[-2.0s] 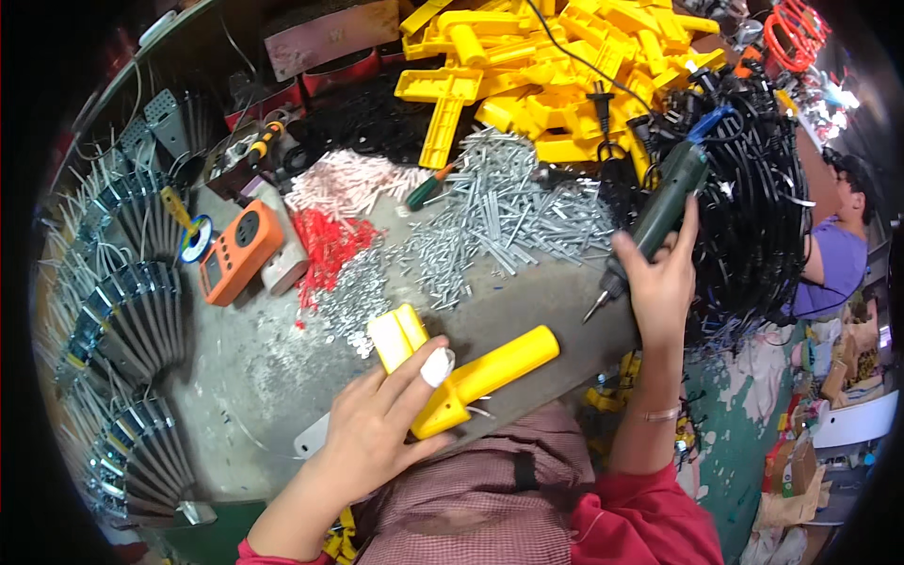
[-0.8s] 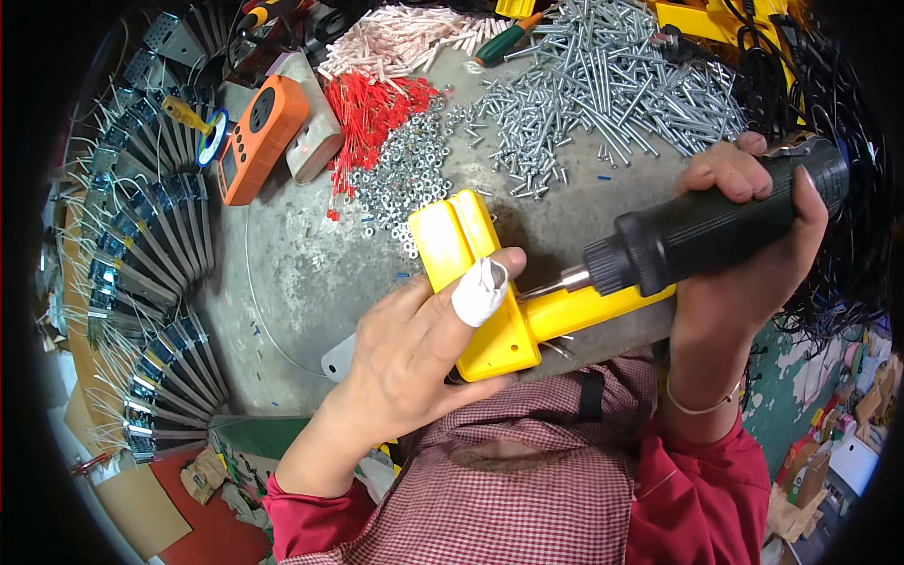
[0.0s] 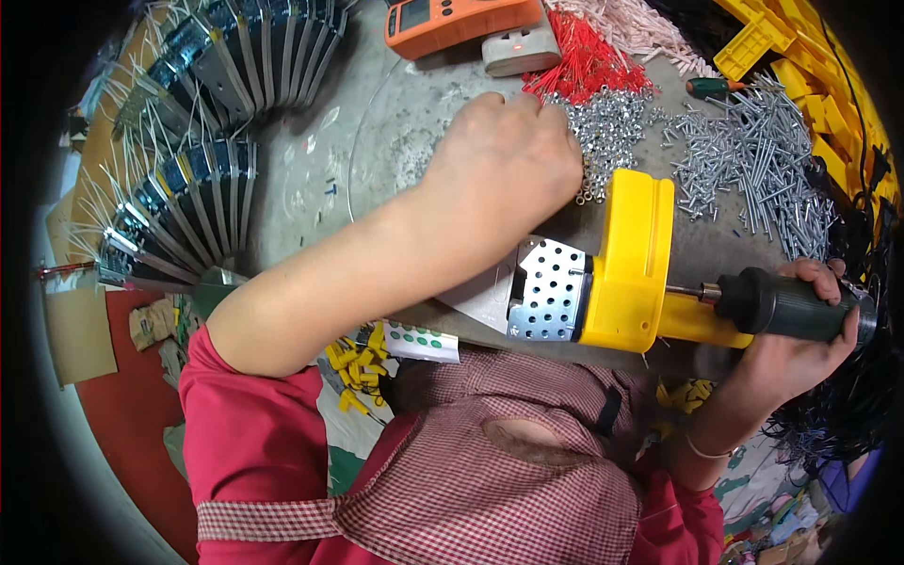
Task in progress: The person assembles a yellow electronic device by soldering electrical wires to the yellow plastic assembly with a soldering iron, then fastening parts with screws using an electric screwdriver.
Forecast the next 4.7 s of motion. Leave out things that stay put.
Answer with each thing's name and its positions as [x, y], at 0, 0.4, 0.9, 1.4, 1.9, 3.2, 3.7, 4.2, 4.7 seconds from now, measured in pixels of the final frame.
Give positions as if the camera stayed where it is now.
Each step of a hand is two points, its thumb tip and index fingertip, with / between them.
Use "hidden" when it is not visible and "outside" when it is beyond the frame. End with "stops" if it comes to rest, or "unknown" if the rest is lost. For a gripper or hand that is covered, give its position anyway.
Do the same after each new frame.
dark green electric screwdriver: [784, 307] [785, 318] [789, 320] [786, 324] [788, 376] [766, 373] [769, 361] stops
yellow plastic assembly with metal heating plate: [607, 294] [620, 301] [616, 306] [618, 317] [610, 309] [585, 296] [600, 290] [612, 296] [607, 299]
left hand: [538, 166]/[539, 158] [549, 285]/[540, 274] [554, 293]/[547, 278] [553, 304]/[557, 285] [575, 363]/[584, 252] [553, 321]/[555, 212] [543, 111]/[541, 108] [543, 335]/[533, 327] [545, 331]/[545, 316]
right hand: [850, 317]/[840, 265] [850, 334]/[840, 286] [853, 329]/[839, 285] [856, 324]/[841, 285] [853, 395]/[853, 346] [831, 395]/[831, 347] [833, 387]/[833, 330] [835, 382]/[831, 338] [835, 385]/[832, 345]

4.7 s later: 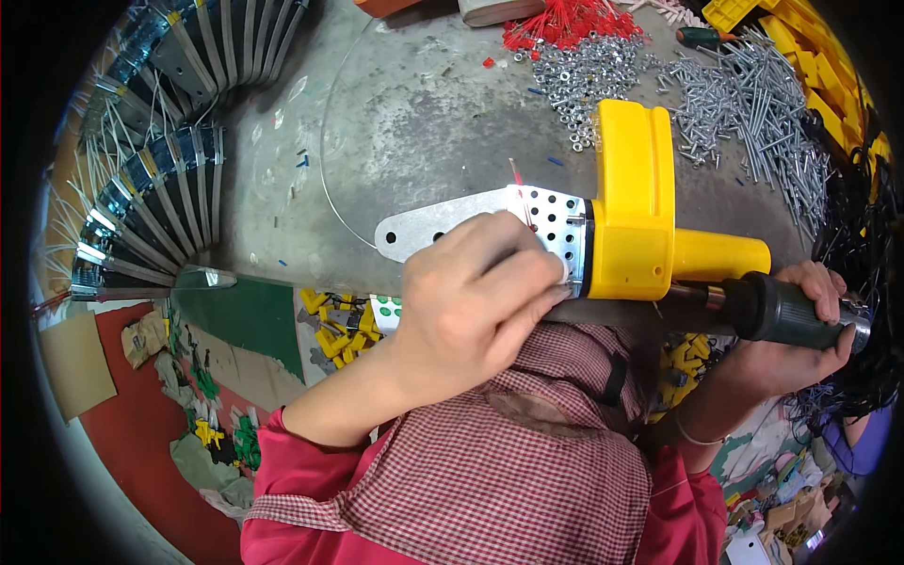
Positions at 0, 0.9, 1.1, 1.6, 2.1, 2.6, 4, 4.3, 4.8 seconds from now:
dark green electric screwdriver: [784, 312] [811, 318] [843, 255] [844, 247] stops
yellow plastic assembly with metal heating plate: [610, 251] [608, 249] [602, 245] [530, 297] [512, 210] [524, 201] [550, 205] stops
black power cord: hidden hidden hidden hidden hidden hidden [790, 240] [807, 237] [819, 230]
red indicator light wire: [520, 191] [565, 191] [503, 125] stops
left hand: [547, 292]/[546, 274] [508, 264]/[534, 210] [432, 173]/[431, 70] [393, 253]/[375, 160] [457, 253]/[458, 159] [448, 242]/[417, 172] [655, 408]/[686, 353] [615, 12]/outside [658, 8]/outside
right hand: [849, 334]/[842, 293] [867, 338]/[862, 273] [854, 295]/[856, 271] [682, 313]/[710, 276] unknown

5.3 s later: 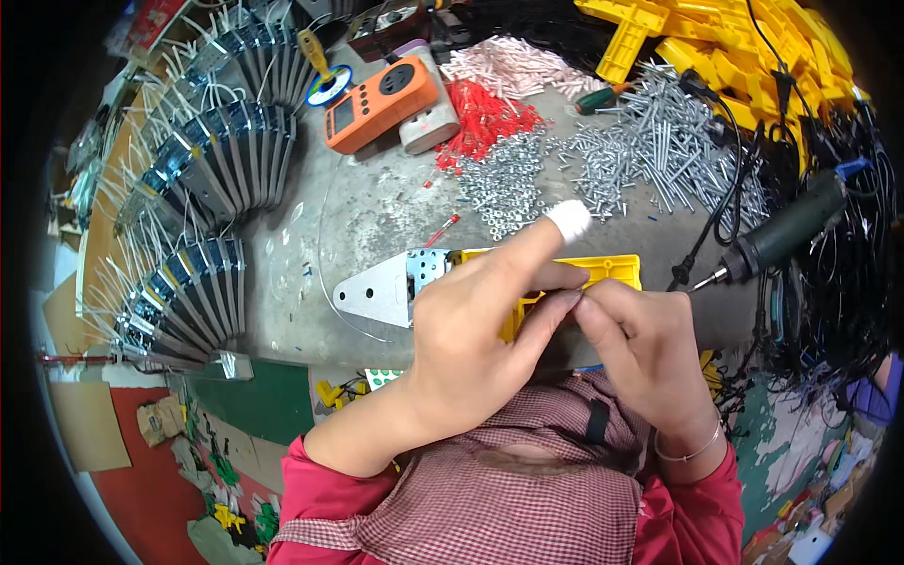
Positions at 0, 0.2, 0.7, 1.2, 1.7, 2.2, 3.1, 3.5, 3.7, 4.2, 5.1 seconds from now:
black power cord: [713, 226] [715, 225] [718, 226] [714, 228] [720, 223] [725, 215] [733, 200] [728, 205] [722, 207] [708, 222] [699, 225]
pale pink insulating sleeve: hidden hidden [562, 278] [596, 308] [620, 322] [638, 313] [668, 297] [688, 298] [679, 296] [673, 327] [663, 337]
pale pink insulating sleeve: hidden hidden hidden hidden hidden hidden hidden hidden [576, 258] [567, 277] [549, 313]
left hand: [556, 296]/[560, 216] [566, 319]/[623, 278] [575, 290]/[545, 181] [570, 310]/[592, 221] [611, 338]/[629, 225] [586, 337]/[644, 299] [566, 82]/[581, 52] [573, 98]/[588, 47] [556, 249]/[546, 156] [555, 316]/[606, 277] [569, 330]/[519, 194]
right hand: [583, 305]/[588, 310] [594, 327]/[593, 321] [607, 320]/[604, 312] [600, 334]/[611, 321] [627, 349]/[642, 329] [601, 358]/[593, 326] [638, 314]/[631, 307] [631, 277]/[624, 271] [623, 272]/[619, 275] [605, 314]/[605, 321] [595, 330]/[600, 332]

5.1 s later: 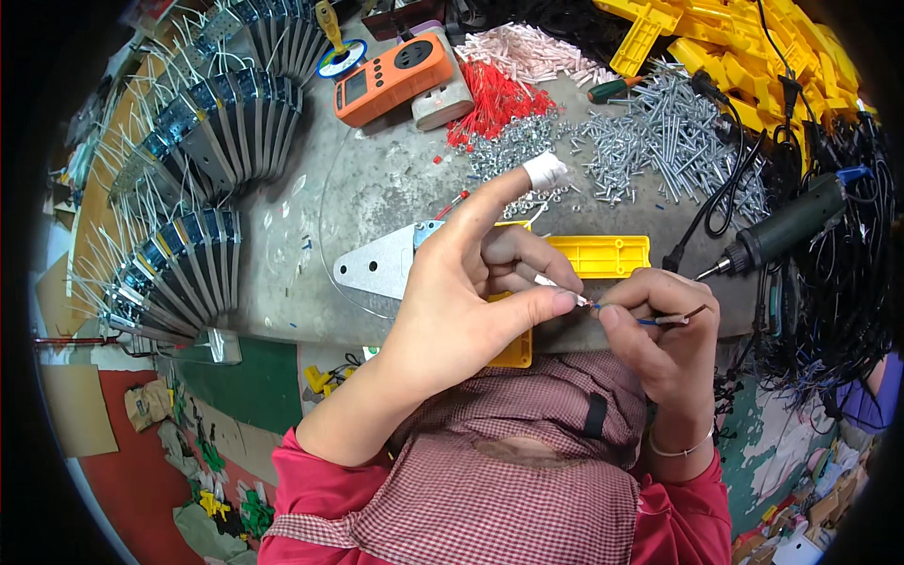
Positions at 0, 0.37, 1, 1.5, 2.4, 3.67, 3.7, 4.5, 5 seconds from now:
black power cord: [706, 212] [715, 206] [719, 210] [707, 209] [696, 225] [695, 219] [694, 217] [689, 221] [706, 209]
pale pink insulating sleeve: [670, 319] [666, 325] [663, 333] [647, 323] hidden hidden hidden hidden hidden
pale pink insulating sleeve: [559, 290] [557, 296] [569, 310] [561, 315] hidden hidden hidden hidden hidden
red indicator light wire: [453, 203] [453, 203] [453, 203] [453, 203] [453, 203] [453, 203] [453, 203] [533, 216] [600, 230]
left hand: [581, 307]/[532, 172] [580, 310]/[530, 182] [564, 322]/[543, 196] [569, 328]/[549, 211] [532, 336]/[568, 289] [477, 307]/[467, 227] [449, 289]/[428, 210] [458, 190]/[470, 154] [533, 236]/[510, 161]
right hand: [603, 310]/[608, 313] [598, 318]/[604, 317] [597, 319]/[605, 321] [611, 337]/[619, 325] [571, 340]/[591, 329] [558, 323]/[567, 329] [566, 315]/[572, 323] [589, 299]/[552, 292] [567, 261]/[568, 227]

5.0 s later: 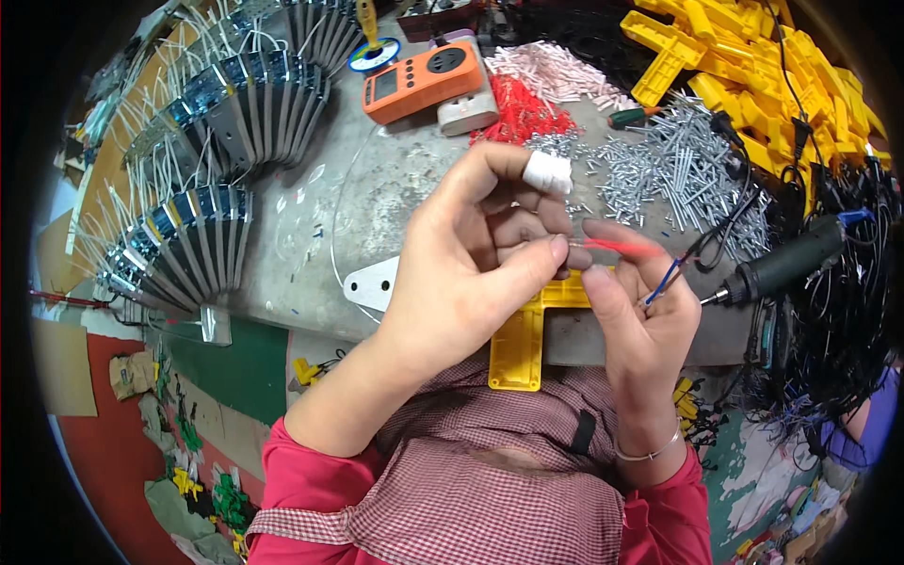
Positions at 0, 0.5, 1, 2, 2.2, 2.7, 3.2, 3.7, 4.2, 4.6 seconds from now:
black power cord: [713, 237] [703, 236] [685, 250] [691, 252] [695, 247] [703, 244] [698, 248] [688, 245] [695, 240] [683, 245]
pale pink insulating sleeve: hidden hidden hidden hidden hidden hidden [624, 302] [631, 320] hidden hidden
red indicator light wire: [614, 246] [621, 267] [471, 289] hidden hidden hidden [499, 267] [510, 279] [515, 277] [519, 276]
left hand: [554, 244]/[540, 171] [563, 293]/[573, 228] [501, 294]/[520, 210] [514, 282]/[551, 206] [526, 290]/[568, 214] [531, 296]/[572, 216] [526, 286]/[541, 197] [525, 293]/[539, 196] [536, 305]/[599, 251] [524, 295]/[562, 199]
right hand: [580, 273]/[583, 241] [591, 280]/[603, 275] [552, 301]/[552, 287] [569, 330]/[574, 317] [577, 314]/[579, 302] [574, 305]/[583, 301] [580, 292]/[587, 292] [560, 295]/[563, 290] [570, 288]/[566, 284] [563, 305]/[569, 290]

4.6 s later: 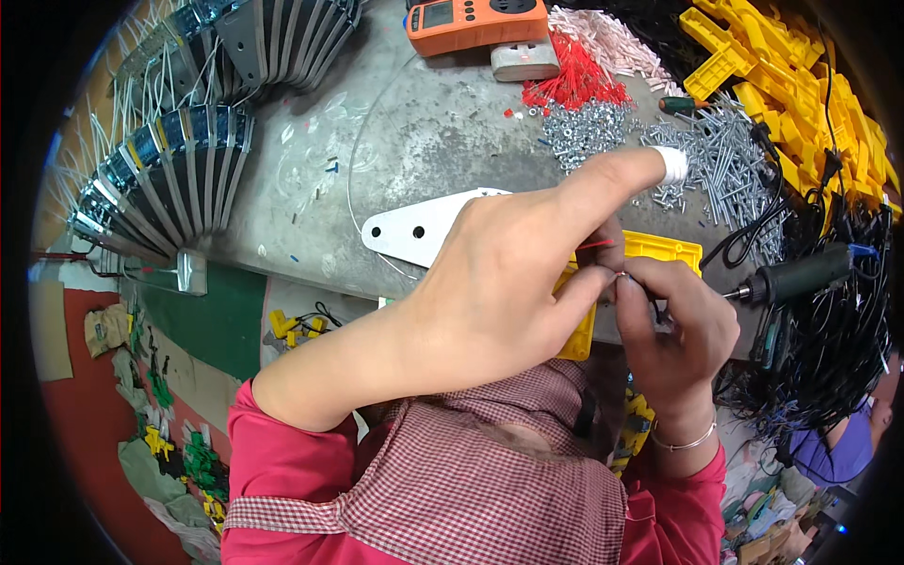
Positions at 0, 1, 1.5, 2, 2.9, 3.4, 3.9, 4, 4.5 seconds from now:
black power cord: [737, 240] [737, 244] [679, 309] [679, 309] [749, 239] [745, 245] [738, 238] stops
red indicator light wire: [596, 244] [594, 286] [575, 242] hidden hidden [574, 251] hidden hidden hidden
left hand: [587, 265]/[659, 171] [581, 282]/[657, 181] [581, 246]/[619, 155] [577, 226]/[636, 153] [589, 245]/[654, 173] [597, 259]/[639, 166] [597, 263]/[663, 173] [599, 267]/[676, 185] [593, 254]/[642, 158]
right hand: [618, 280]/[630, 266] [614, 301]/[624, 289] [661, 248]/[652, 205] [635, 266]/[640, 251] [687, 302]/[669, 282] [637, 266]/[632, 254] [629, 276]/[631, 272] [629, 278]/[633, 276] [631, 277]/[637, 260]

